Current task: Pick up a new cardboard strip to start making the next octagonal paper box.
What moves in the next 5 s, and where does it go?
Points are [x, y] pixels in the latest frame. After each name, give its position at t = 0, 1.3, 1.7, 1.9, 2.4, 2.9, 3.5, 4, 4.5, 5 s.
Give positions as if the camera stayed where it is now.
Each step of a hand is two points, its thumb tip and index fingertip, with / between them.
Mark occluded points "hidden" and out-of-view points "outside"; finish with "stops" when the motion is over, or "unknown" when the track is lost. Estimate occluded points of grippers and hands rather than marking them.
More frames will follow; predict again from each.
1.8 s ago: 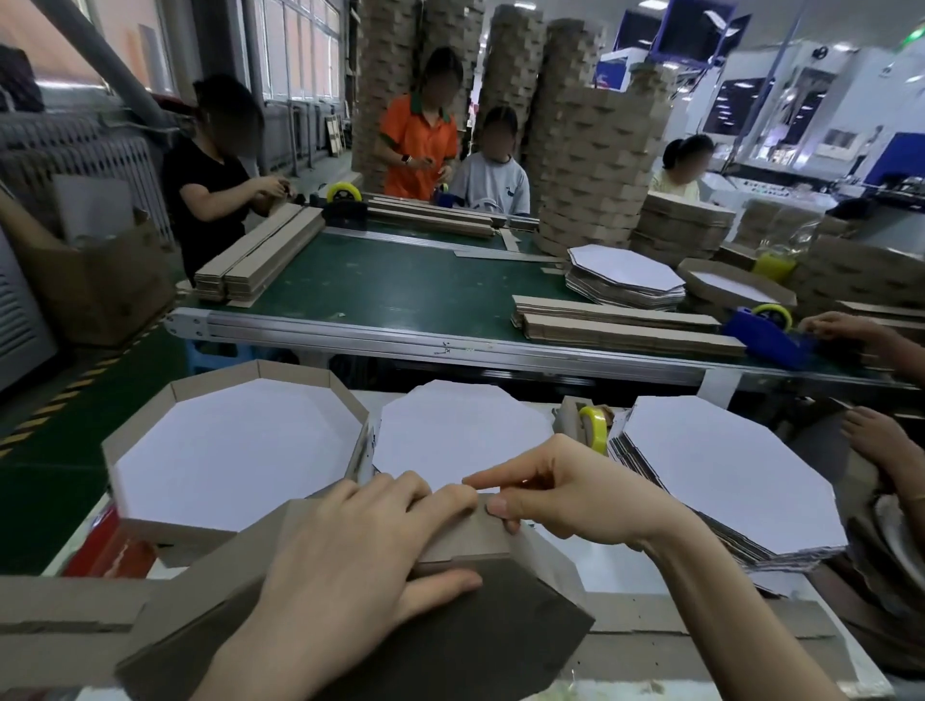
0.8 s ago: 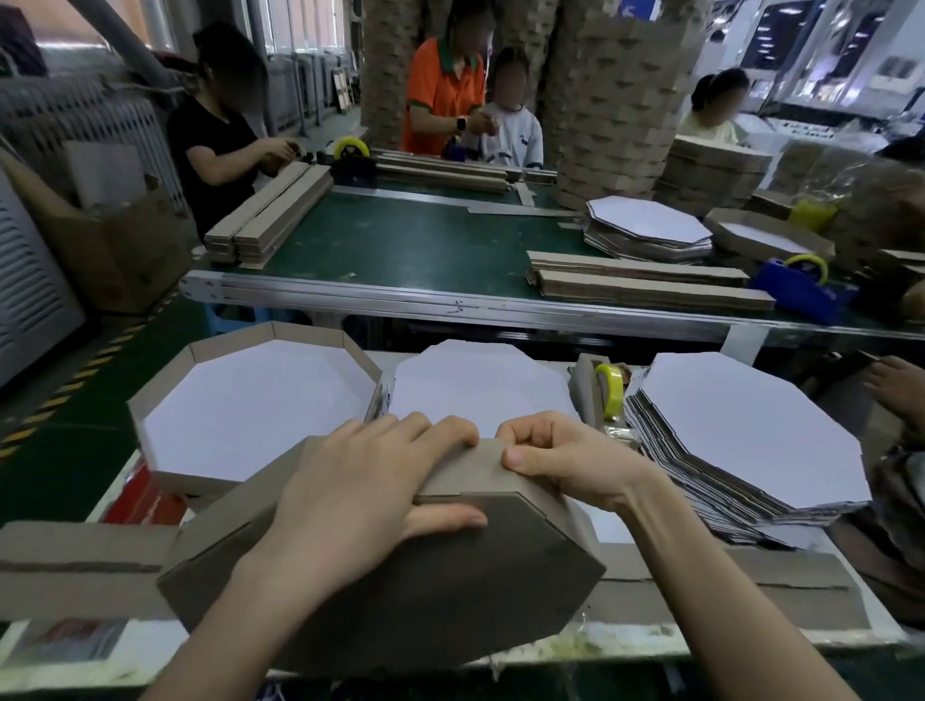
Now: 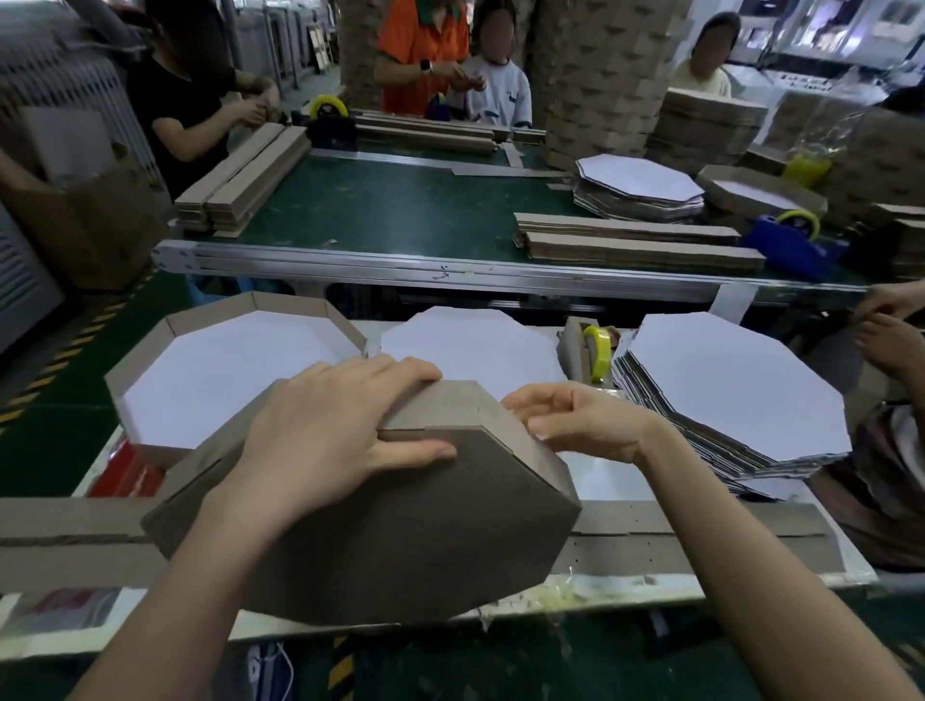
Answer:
octagonal cardboard box: [376, 513] [424, 476] [423, 474] [419, 474] [383, 506] [373, 520] stops
left hand: [459, 446]/[442, 367] [496, 405]/[455, 364] [493, 401]/[453, 358] [492, 398]/[453, 352] [476, 419]/[445, 359] [458, 444]/[428, 377] [454, 446]/[428, 381] [446, 432]/[460, 398] [451, 430]/[448, 414] [461, 432]/[448, 406]
right hand: [518, 425]/[497, 411] [613, 395]/[609, 398] [615, 424]/[609, 434] [589, 411]/[581, 408] [500, 340]/[478, 334] [454, 357]/[428, 322] [462, 357]/[437, 332] [465, 373]/[444, 349] [458, 394]/[450, 386] [480, 406]/[488, 424]

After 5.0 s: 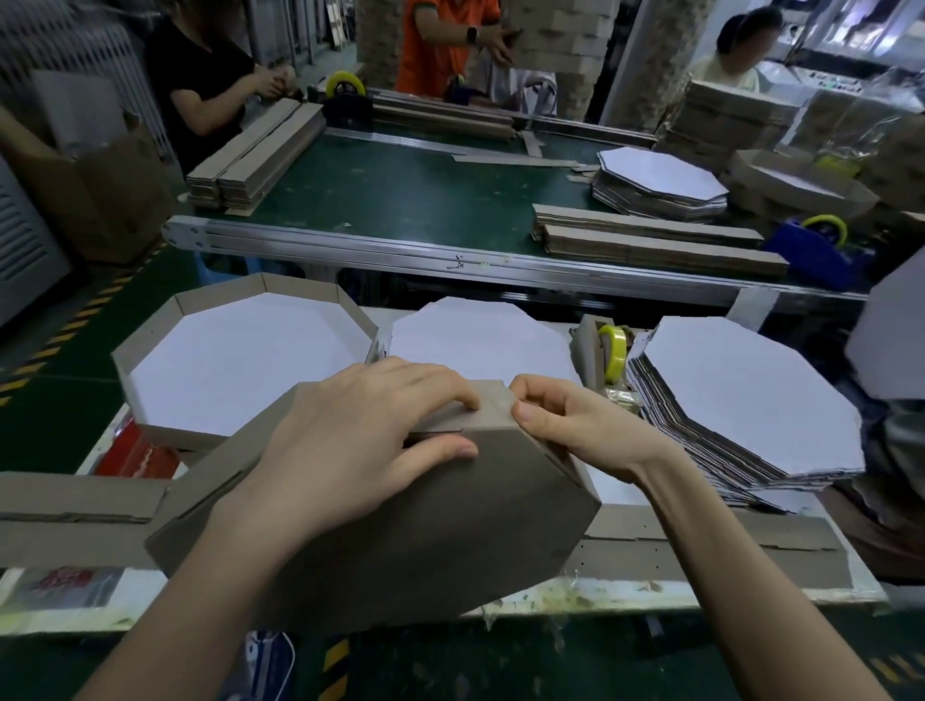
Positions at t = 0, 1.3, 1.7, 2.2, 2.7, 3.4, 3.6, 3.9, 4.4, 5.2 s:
octagonal cardboard box: [390, 520] [436, 471] [418, 496] [475, 490] [520, 472] [570, 451] [574, 445] [571, 439] [544, 467] [539, 494]
left hand: [489, 438]/[473, 407] [469, 416]/[438, 294] [507, 467]/[467, 365] [537, 437]/[471, 371] [591, 406]/[600, 332] [624, 404]/[619, 320] [637, 397]/[623, 313] [636, 389]/[622, 308] [612, 402]/[597, 333] [631, 433]/[571, 360]
right hand: [503, 408]/[510, 427] [630, 442]/[585, 388] [595, 493]/[545, 424] [572, 441]/[542, 383] [633, 338]/[622, 345] [623, 380]/[617, 383] [638, 401]/[625, 401] [633, 419]/[625, 420] [638, 418]/[635, 432] [624, 313]/[594, 310]

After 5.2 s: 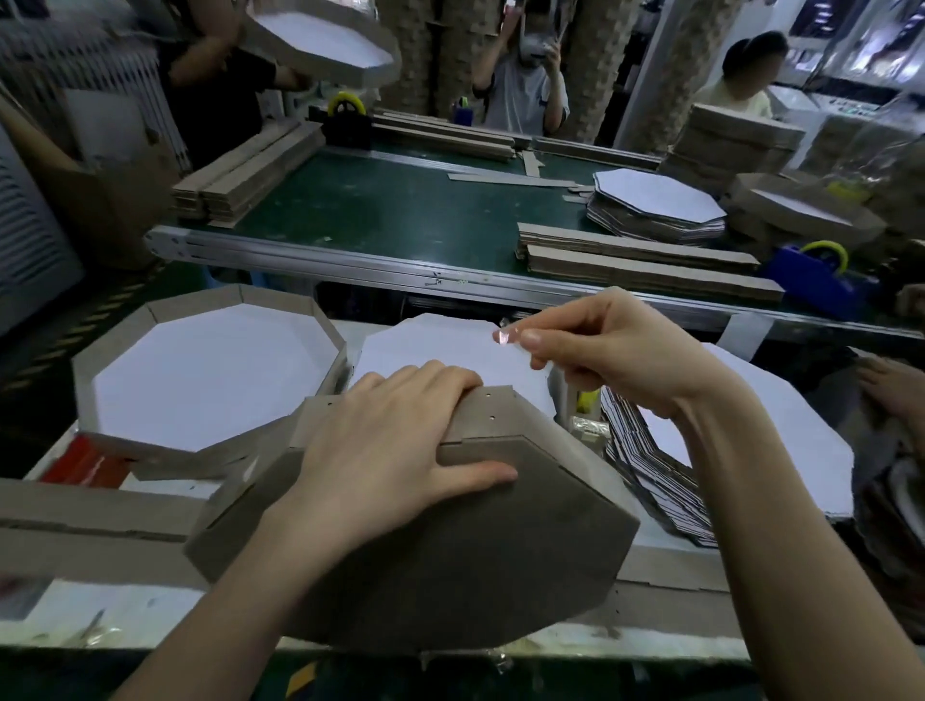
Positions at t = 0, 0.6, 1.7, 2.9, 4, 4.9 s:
octagonal cardboard box: [426, 532] [429, 548] [437, 544] [440, 512] [444, 491] [407, 535]
left hand: [525, 469]/[486, 385] [538, 488]/[498, 408] [552, 486]/[503, 414] [534, 456]/[496, 386] [539, 433]/[504, 373] [495, 455]/[488, 390]
right hand: [523, 338]/[498, 333] [532, 409]/[494, 389] [497, 415]/[577, 439] [587, 424]/[603, 431] [597, 477]/[589, 475] [517, 398]/[492, 373]

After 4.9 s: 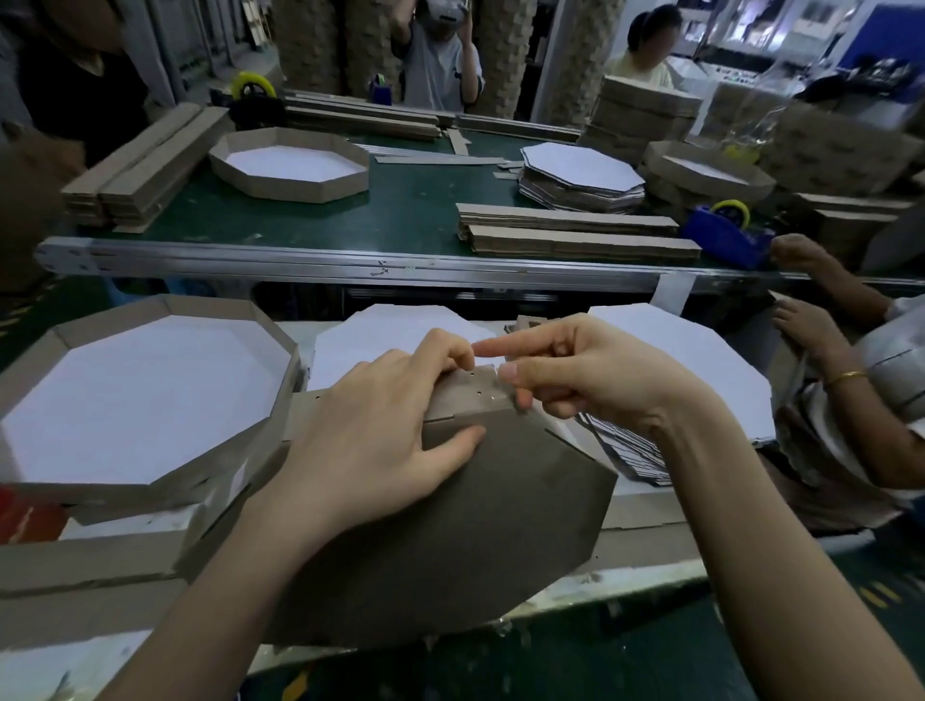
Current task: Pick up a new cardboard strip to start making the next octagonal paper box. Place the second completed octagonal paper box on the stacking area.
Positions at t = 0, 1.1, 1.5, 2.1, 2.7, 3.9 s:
octagonal cardboard box: [416, 523] [417, 527] [421, 526] [418, 530] [308, 525] [129, 325]
left hand: [489, 432]/[474, 371] [489, 436]/[495, 405] [500, 455]/[465, 403] [486, 463]/[446, 412] [346, 543]/[368, 301] [14, 368]/outside
right hand: [498, 375]/[471, 354] [486, 398]/[472, 384] [492, 409]/[516, 423] [506, 418]/[475, 429] [413, 532]/[374, 378] [304, 334]/[295, 328]

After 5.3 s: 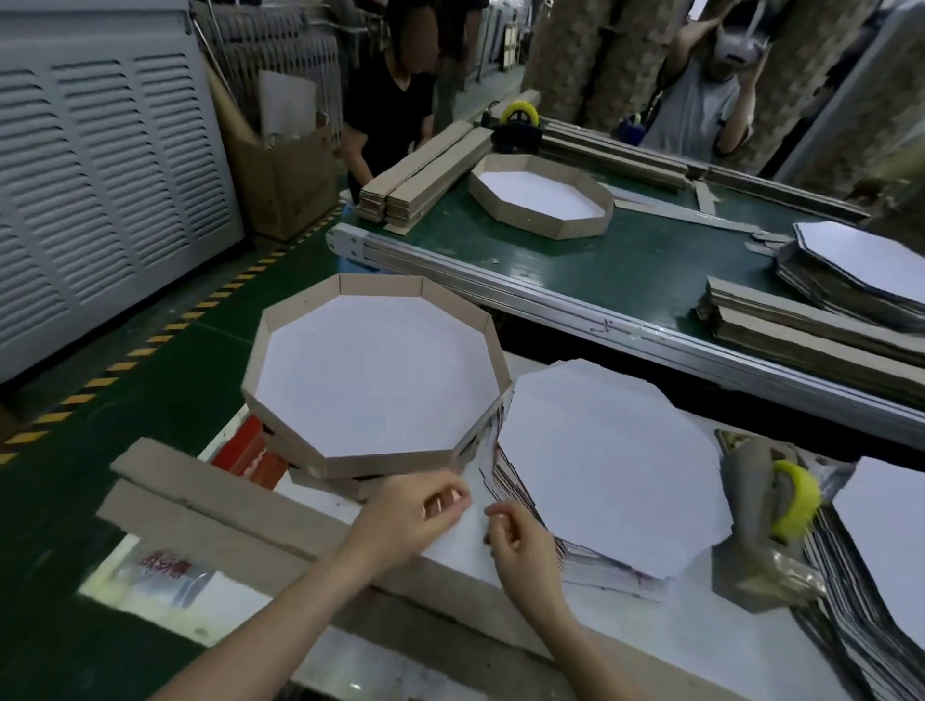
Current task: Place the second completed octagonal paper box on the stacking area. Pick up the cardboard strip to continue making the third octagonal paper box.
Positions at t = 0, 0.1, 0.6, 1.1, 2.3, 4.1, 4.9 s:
long creased cardboard strip: [419, 636] [419, 636] [457, 686] outside outside [540, 656] [581, 590]
left hand: [471, 497]/[469, 499] [476, 598]/[464, 597] outside outside/[414, 676] [420, 681]/[466, 657] [476, 632]/[488, 596] [408, 577]/[448, 523]
right hand: [494, 523]/[481, 521] [479, 581]/[472, 581] outside outside/[529, 678] outside [586, 629]/[626, 561] [697, 615]/[676, 573]

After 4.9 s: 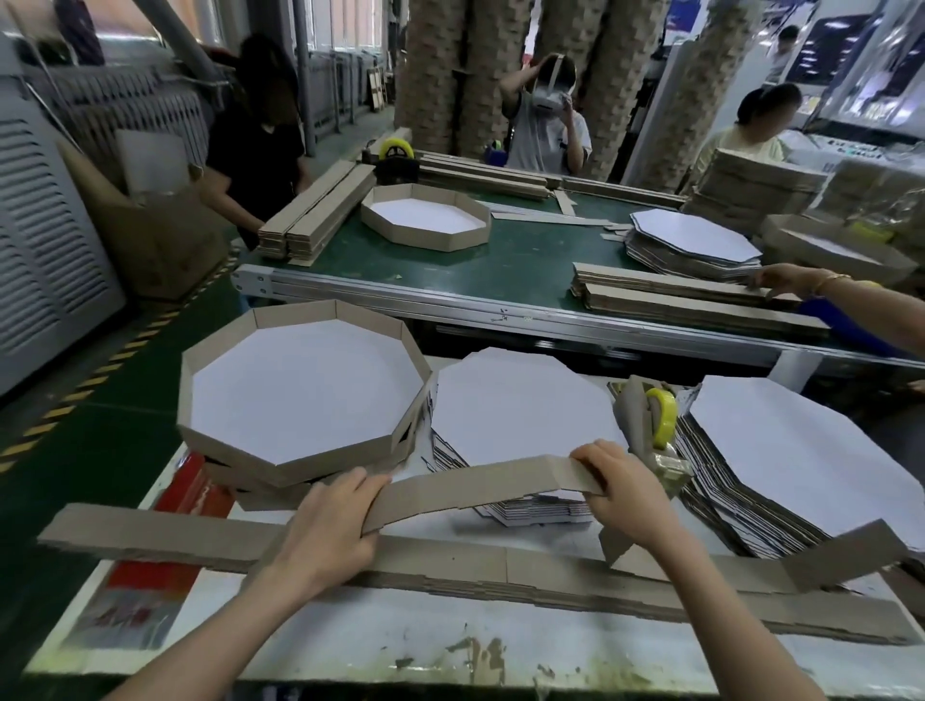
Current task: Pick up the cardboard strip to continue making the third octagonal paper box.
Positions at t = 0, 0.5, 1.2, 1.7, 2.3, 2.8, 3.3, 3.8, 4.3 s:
long creased cardboard strip: [499, 481] [580, 472] [652, 434] [628, 494] [629, 529] [646, 499] [703, 492] [764, 509] [786, 499]
white-faced octagonal cardboard sheet: [523, 415] [523, 415] [523, 415] [523, 415] [523, 415] [523, 415] [531, 416] [532, 426] [574, 355]
left hand: [368, 530]/[392, 481] [485, 477]/[514, 440] [566, 397]/[589, 366] [507, 420]/[536, 381] [576, 506]/[596, 502] [655, 458]/[657, 468] [512, 490]/[518, 439] [504, 488]/[517, 467] [573, 276]/[576, 257]
right hand: [590, 488]/[571, 465] [630, 496]/[611, 431] [636, 538]/[624, 571] [698, 547]/[700, 555] [642, 408]/[632, 429] [566, 361]/[555, 356] [701, 310]/[660, 346] [769, 342]/[741, 380] [802, 331]/[771, 373]

